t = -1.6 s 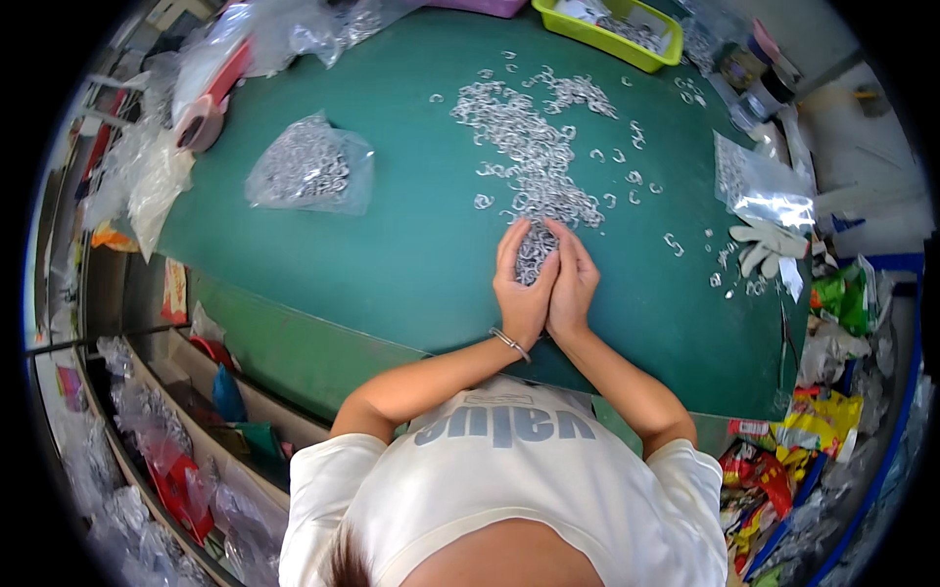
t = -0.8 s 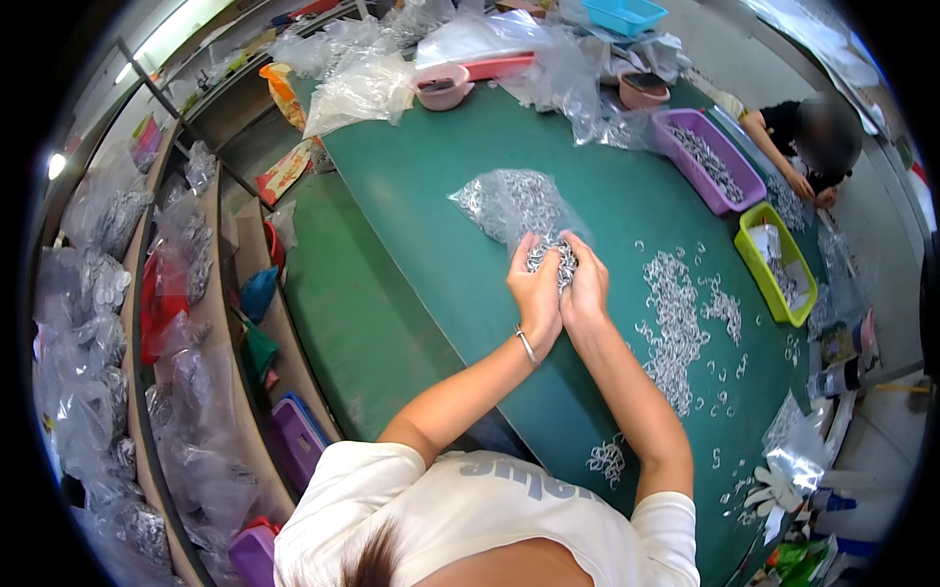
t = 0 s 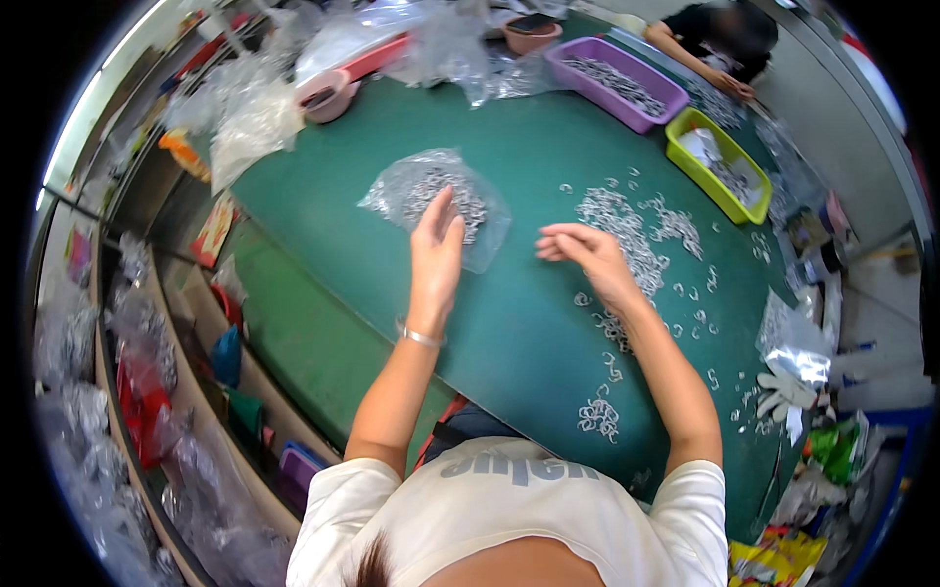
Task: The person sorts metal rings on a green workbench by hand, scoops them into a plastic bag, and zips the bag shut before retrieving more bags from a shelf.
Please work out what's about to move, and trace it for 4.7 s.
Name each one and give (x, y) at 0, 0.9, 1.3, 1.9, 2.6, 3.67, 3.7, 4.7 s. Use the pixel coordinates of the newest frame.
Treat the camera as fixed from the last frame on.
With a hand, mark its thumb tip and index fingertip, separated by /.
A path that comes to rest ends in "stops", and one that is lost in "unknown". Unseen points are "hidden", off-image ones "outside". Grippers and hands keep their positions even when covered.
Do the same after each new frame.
bunch of silver metal rings: (624, 249) (624, 249) (624, 249) (673, 296) (658, 314) (610, 330) (601, 339) hidden
left hand: (460, 217)/(451, 189) (618, 223)/(626, 204) (638, 243)/(644, 234) (623, 287)/(636, 264) (609, 343)/(631, 276) (580, 289)/(591, 274) (574, 293)/(586, 276) unknown
right hand: (563, 233)/(546, 231) (685, 261)/(685, 243) (665, 258)/(657, 245) (676, 327)/(671, 296) (631, 329)/(656, 276) (616, 342)/(627, 306) (616, 342)/(625, 306) (617, 329)/(623, 298)

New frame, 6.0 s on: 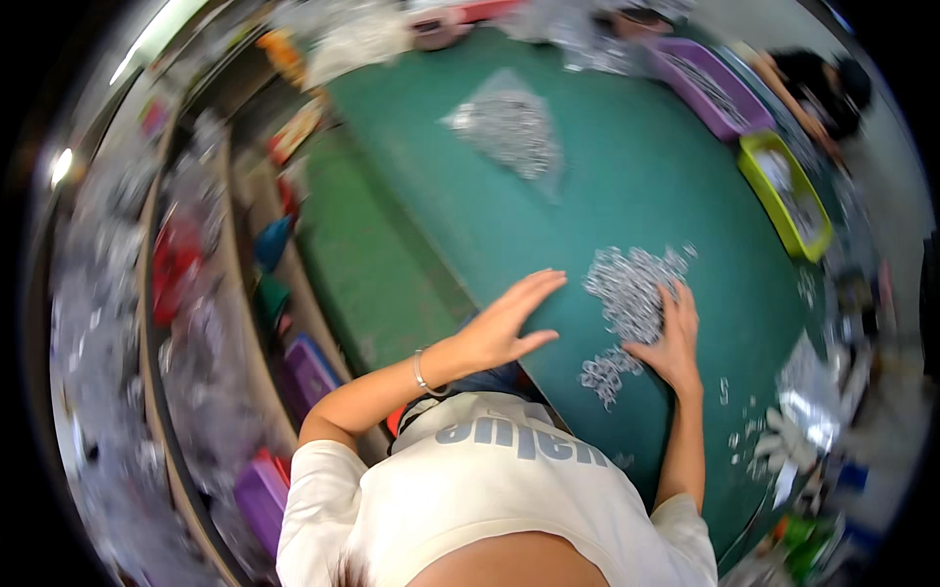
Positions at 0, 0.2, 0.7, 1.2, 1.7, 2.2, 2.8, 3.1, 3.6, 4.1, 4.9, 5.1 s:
bunch of silver metal rings: (633, 293) (649, 307) (634, 333) (637, 338) (648, 332) (656, 309) (630, 279) (630, 260) (667, 292) (671, 300) (528, 136) (563, 194)
left hand: (552, 337)/(564, 280) (619, 330)/(655, 264) (608, 344)/(658, 305) (618, 339)/(653, 316) (625, 312)/(649, 308) (653, 260)/(664, 254) (622, 249)/(632, 251) (641, 254)/(649, 245) (667, 287)/(685, 266) (620, 251)/(635, 233) (514, 177)/(498, 157) (514, 178)/(496, 157)
right hand: (632, 347)/(664, 287) (634, 353)/(671, 300) (619, 359)/(661, 312) (628, 359)/(661, 322) (648, 347)/(670, 319) (693, 322)/(694, 301) (642, 261)/(646, 252) (653, 255)/(641, 240) (684, 285)/(669, 266) (701, 292)/(689, 279) (540, 113)/(529, 112) (519, 140)/(528, 127)

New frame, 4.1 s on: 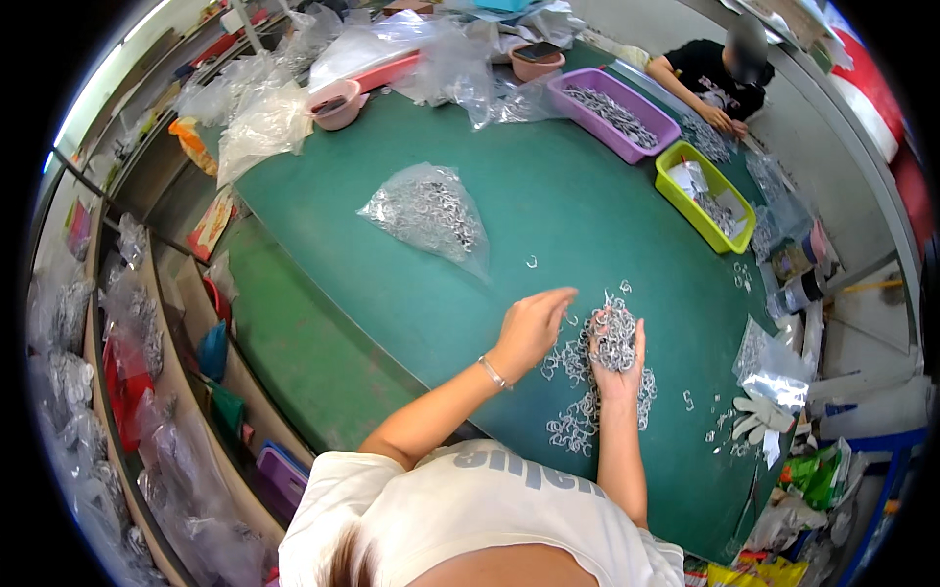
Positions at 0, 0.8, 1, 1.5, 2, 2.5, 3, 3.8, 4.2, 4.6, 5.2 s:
bunch of silver metal rings: (614, 335) (444, 220) (490, 270) (586, 382) (585, 395) (592, 403) (596, 403) (580, 410) (581, 420) (585, 416) (605, 389)
left hand: (556, 309)/(566, 288) (439, 265)/(419, 248) (439, 265)/(417, 248) (552, 291)/(550, 261) (555, 402)/(575, 361) (568, 414)/(596, 381) (560, 451)/(602, 389) (561, 430)/(605, 400) (568, 435)/(615, 404) (592, 410)/(610, 398) (619, 365)/(628, 356)
right hand: (640, 318)/(626, 311) (450, 190)/(438, 189) (435, 223)/(440, 204) (585, 313)/(583, 290) (593, 391)/(594, 358) (640, 423)/(665, 393) (635, 396)/(661, 359) (581, 443)/(618, 388) (580, 445)/(614, 390) (587, 429)/(616, 389) (631, 379)/(635, 373)

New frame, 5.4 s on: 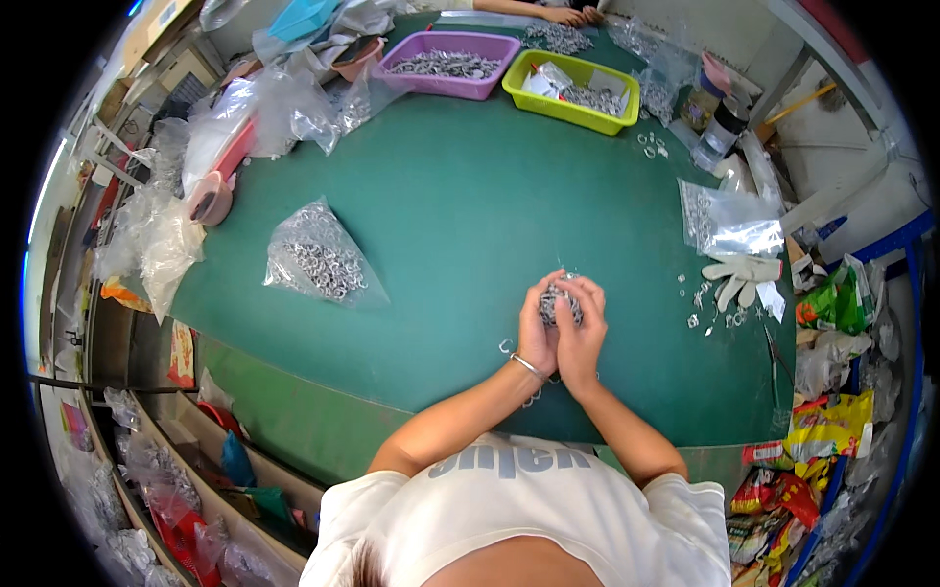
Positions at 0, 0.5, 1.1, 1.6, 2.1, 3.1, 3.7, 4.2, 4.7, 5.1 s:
bunch of silver metal rings: (560, 305) (533, 303) (339, 265) (563, 358) (560, 358) (520, 379) (527, 396) (519, 429) (513, 441) (500, 442)
left hand: (545, 281)/(563, 273) (502, 287)/(517, 277) (298, 280)/(299, 263) (323, 249)/(307, 233) (550, 394)/(537, 335) (517, 405)/(549, 433) (521, 386)/(569, 413) (514, 403)/(534, 415) (516, 404)/(547, 419) (509, 411)/(522, 425)
right hand: (556, 302)/(560, 287) (525, 332)/(523, 300) (533, 346)/(525, 342) (615, 329)/(613, 312) (563, 355)/(561, 306) (520, 423)/(501, 371) (534, 424)/(526, 378) (525, 469)/(512, 444) (498, 440)/(483, 407) (520, 457)/(508, 447)

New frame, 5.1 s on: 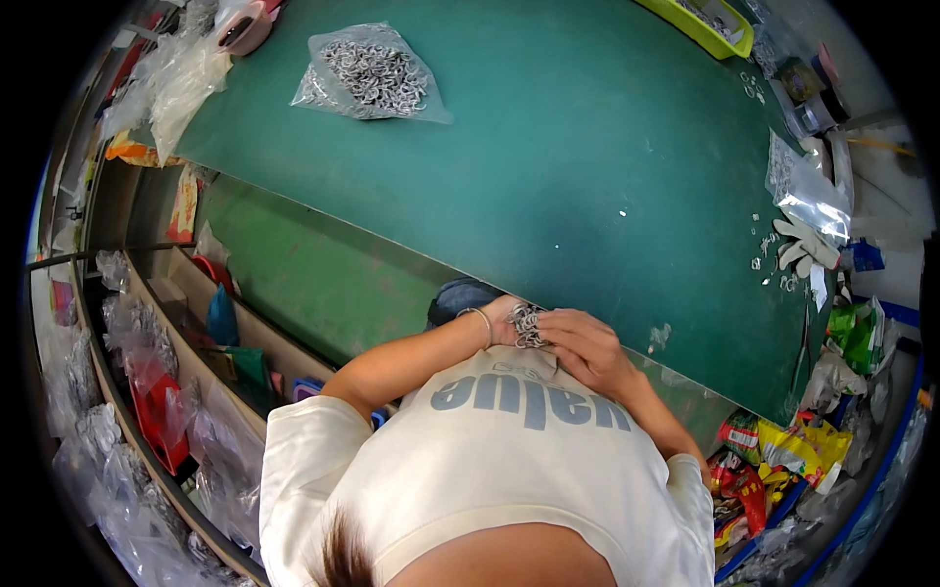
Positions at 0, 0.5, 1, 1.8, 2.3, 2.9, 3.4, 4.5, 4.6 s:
clear plastic bag of metal rings: (369, 75) (369, 75) (369, 75) (369, 75) (336, 46) (389, 128) (456, 158) (262, 441) (264, 449)
bunch of silver metal rings: (527, 326) (475, 318) (426, 140) hidden hidden hidden hidden hidden hidden
left hand: (541, 294)/(553, 313) (476, 293)/(503, 289) (402, 114)/(418, 83) (376, 79)/(339, 57) (256, 38)/(258, 29) (317, 48)/(318, 28) (445, 124)/(443, 110) (334, 485)/(301, 441) (339, 490)/(303, 443)
right hand: (557, 345)/(546, 330) (560, 274)/(546, 271) (546, 258)/(533, 249) (451, 127)/(479, 76) outside/(410, 19) (448, 41)/(474, 88) (441, 144)/(432, 86) (177, 500)/(201, 478) (180, 505)/(204, 485)

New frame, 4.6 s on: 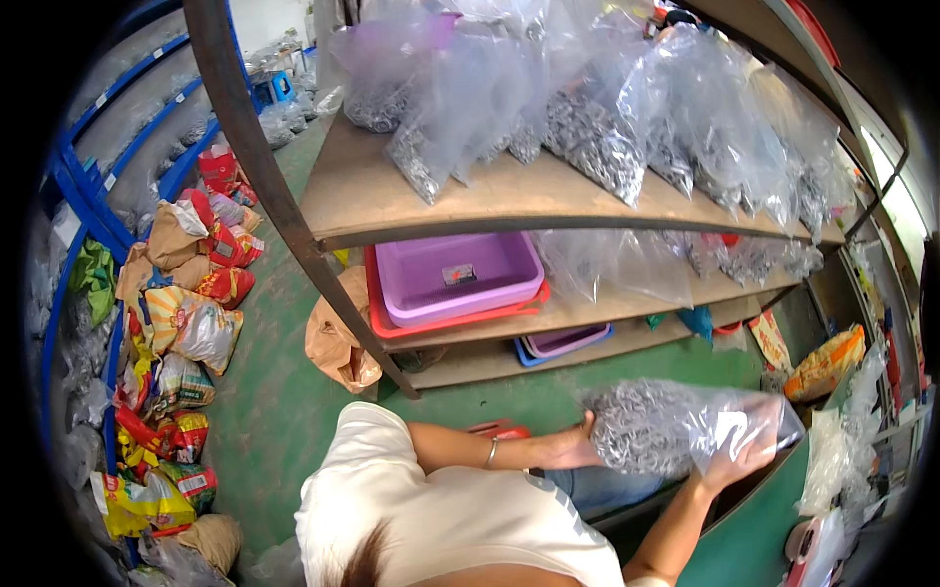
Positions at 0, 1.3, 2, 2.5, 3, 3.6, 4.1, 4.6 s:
clear plastic bag of metal rings: (676, 429) (723, 379) (759, 320) (691, 296) (604, 260) hidden hidden hidden
left hand: (589, 412)/(630, 413) (681, 360)/(685, 378) (720, 314)/(733, 330) (663, 298)/(667, 296) (575, 402)/(562, 395) (577, 528)/(565, 523) (658, 546)/(641, 550) outside
right hand: (769, 410)/(739, 419) (758, 374)/(741, 372) (785, 308)/(767, 311) (700, 270)/(690, 280) (614, 225)/(613, 225) (599, 234)/(599, 227) (604, 382)/(596, 383) (539, 491)/(528, 489)

